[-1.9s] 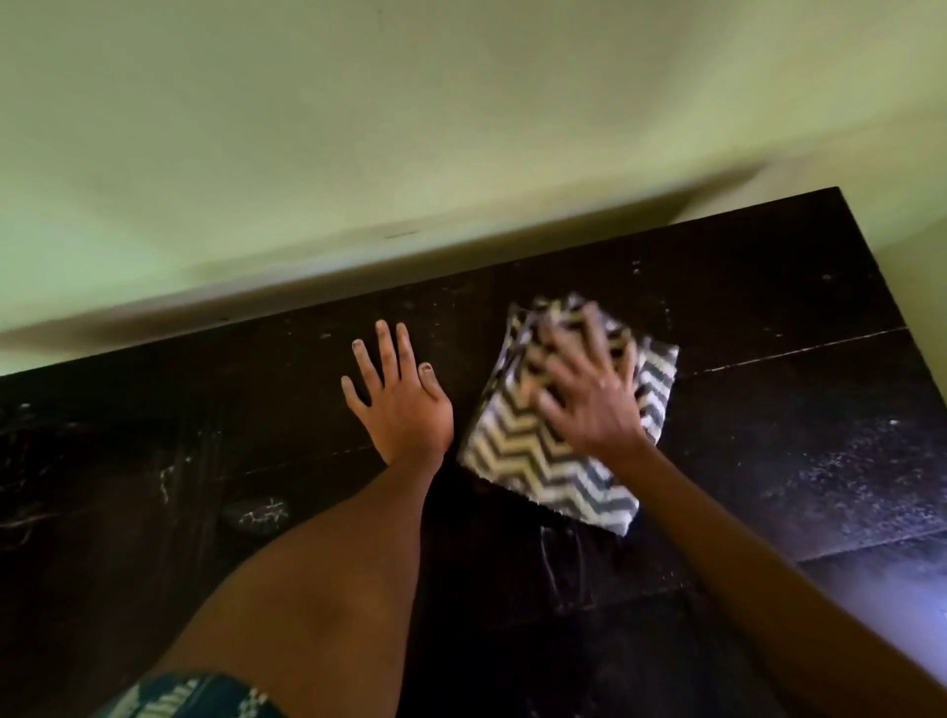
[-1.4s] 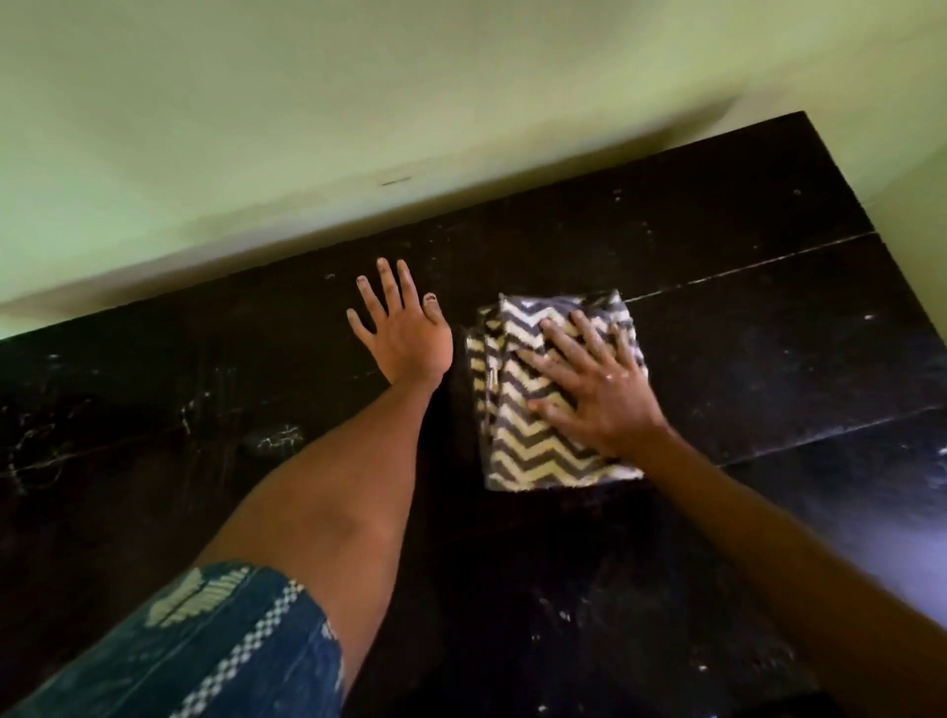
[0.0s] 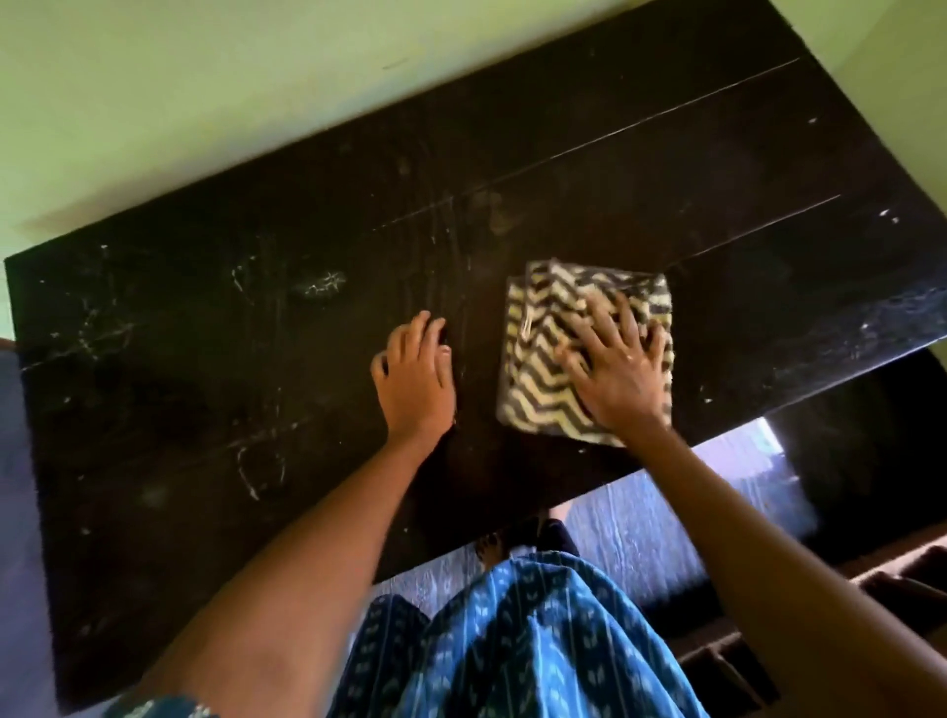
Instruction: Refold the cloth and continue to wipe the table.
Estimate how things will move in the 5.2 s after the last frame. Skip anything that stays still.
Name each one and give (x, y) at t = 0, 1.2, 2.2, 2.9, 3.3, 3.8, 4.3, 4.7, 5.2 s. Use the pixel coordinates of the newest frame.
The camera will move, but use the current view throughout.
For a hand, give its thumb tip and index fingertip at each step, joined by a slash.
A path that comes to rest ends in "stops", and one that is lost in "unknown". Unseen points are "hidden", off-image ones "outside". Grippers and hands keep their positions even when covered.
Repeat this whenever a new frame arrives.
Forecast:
zigzag-patterned cloth: (586, 352) (441, 123) (408, 364) (417, 385) (498, 398) (420, 466) (353, 395) (330, 312) (316, 196)
left hand: (441, 350)/(432, 319) (337, 225)/(312, 193) (288, 369)/(269, 337) (296, 363)/(274, 328) (321, 417)/(301, 376) (266, 449)/(261, 411) (225, 367)/(205, 332) (215, 289)/(192, 258) (202, 245)/(180, 214)
right hand: (555, 353)/(566, 310) (395, 117)/(422, 85) (375, 391)/(358, 347) (367, 389)/(404, 343) (451, 391)/(501, 356) (357, 468)/(406, 410) (298, 415)/(304, 364) (284, 335)/(283, 287) (272, 197)/(297, 160)

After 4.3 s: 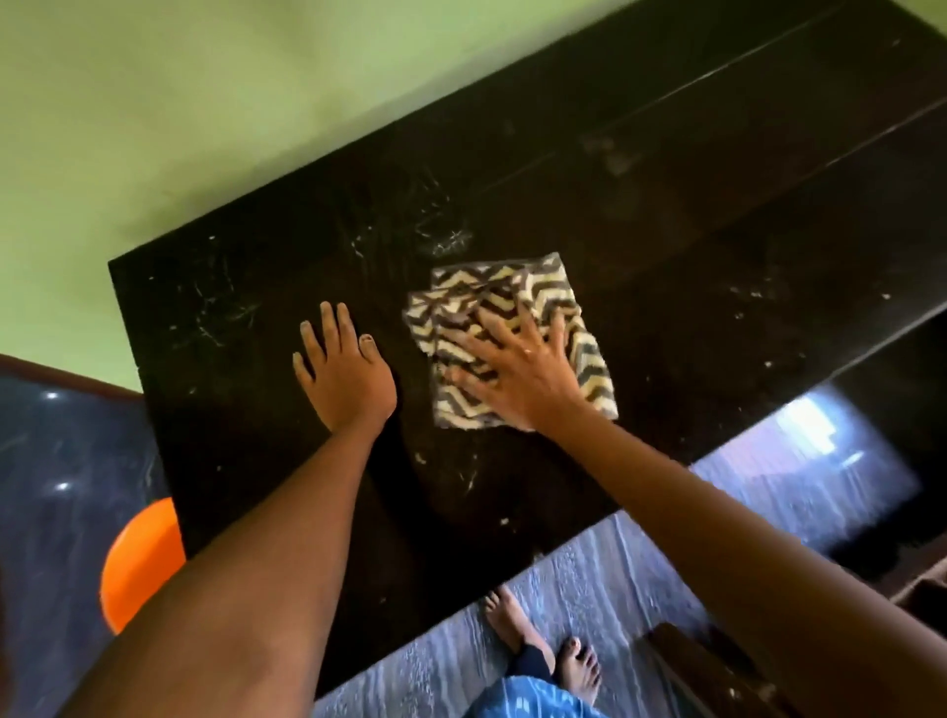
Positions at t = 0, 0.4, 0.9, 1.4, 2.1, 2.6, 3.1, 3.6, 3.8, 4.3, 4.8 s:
zigzag-patterned cloth: (509, 345) (468, 268) (422, 171) (399, 159) (361, 253) (399, 261) (406, 372) (466, 526) (475, 490) (367, 458) (329, 283)
left hand: (360, 338)/(334, 306) (336, 265)/(309, 239) (314, 228)/(288, 201) (313, 225)/(284, 197) (265, 305)/(239, 283) (288, 330)/(261, 301) (319, 442)/(297, 402) (321, 517)/(301, 470) (322, 563)/(306, 515) (236, 464)/(201, 435) (191, 343)/(165, 315)
right hand: (455, 372)/(451, 321) (421, 297)/(414, 250) (383, 172)/(398, 140) (356, 155)/(371, 125) (327, 269)/(326, 242) (361, 267)/(377, 233) (360, 385)/(391, 338) (436, 553)/(441, 484) (427, 500)/(467, 446) (312, 495)/(311, 434) (288, 301)/(293, 257)

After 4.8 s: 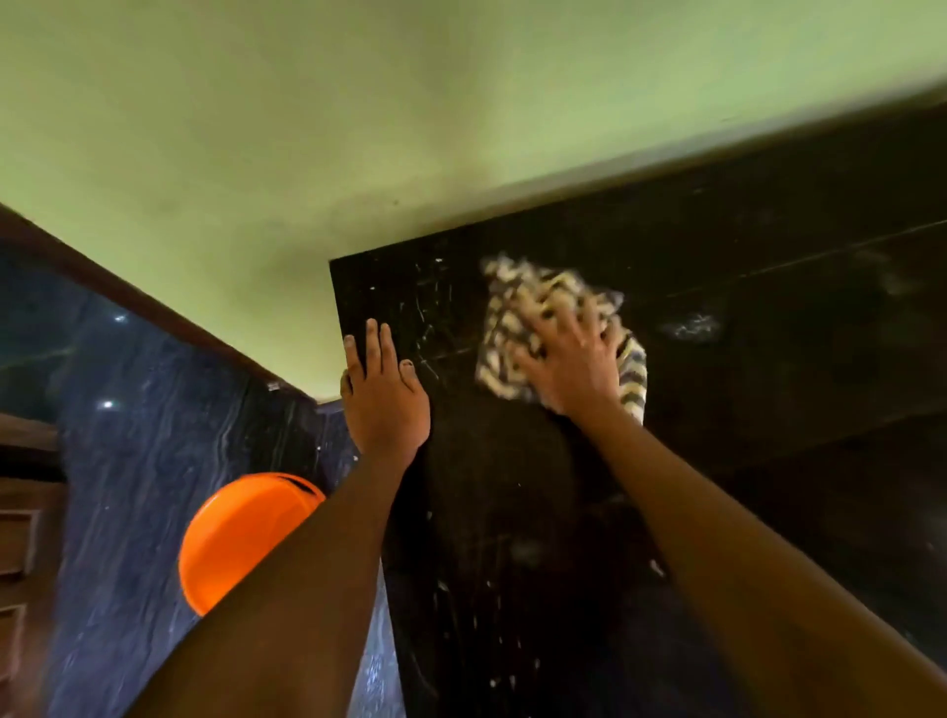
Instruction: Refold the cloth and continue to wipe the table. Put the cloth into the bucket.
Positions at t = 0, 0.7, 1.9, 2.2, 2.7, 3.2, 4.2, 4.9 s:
zigzag-patterned cloth: (559, 336) (435, 282) (417, 408) (429, 453) (477, 568) (484, 542) hidden hidden
left hand: (404, 364)/(381, 328) (367, 313)/(336, 307) (295, 374)/(368, 396) (319, 421)/(377, 434) (338, 520)/(385, 504) (320, 576)/(364, 560) unknown
right hand: (514, 345)/(523, 299) (403, 305)/(398, 265) (362, 445)/(377, 384) (371, 491)/(390, 427) (419, 609)/(430, 527) (423, 581)/(439, 505) unknown

